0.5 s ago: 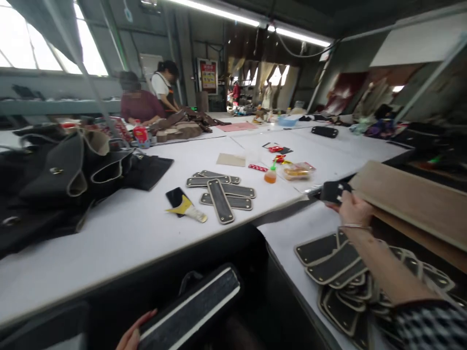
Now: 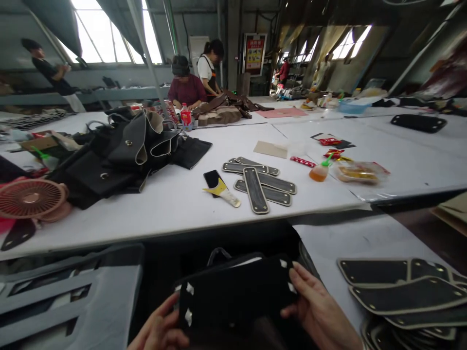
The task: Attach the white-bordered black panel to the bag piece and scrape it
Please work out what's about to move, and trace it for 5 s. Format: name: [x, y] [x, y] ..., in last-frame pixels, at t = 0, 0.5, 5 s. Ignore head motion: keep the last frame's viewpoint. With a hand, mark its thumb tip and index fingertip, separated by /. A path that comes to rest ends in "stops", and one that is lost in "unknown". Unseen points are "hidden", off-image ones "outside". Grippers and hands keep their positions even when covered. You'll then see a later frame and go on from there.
black panel with white corner tabs: [237, 297] [228, 295] [219, 287]
right hand: [288, 271]/[287, 268] [268, 266]/[269, 272] [262, 258]/[268, 267]

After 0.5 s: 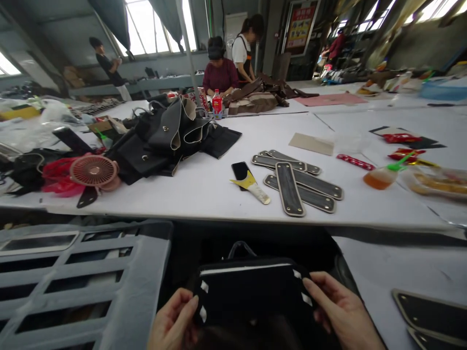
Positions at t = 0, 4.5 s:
black handbag with white-edged base: [248, 266] [242, 259]
black panel with white corner tabs: [254, 296] [244, 284]
left hand: [199, 295]/[196, 309] [198, 284]/[200, 266]
right hand: [304, 279]/[302, 284] [295, 267]/[301, 277]

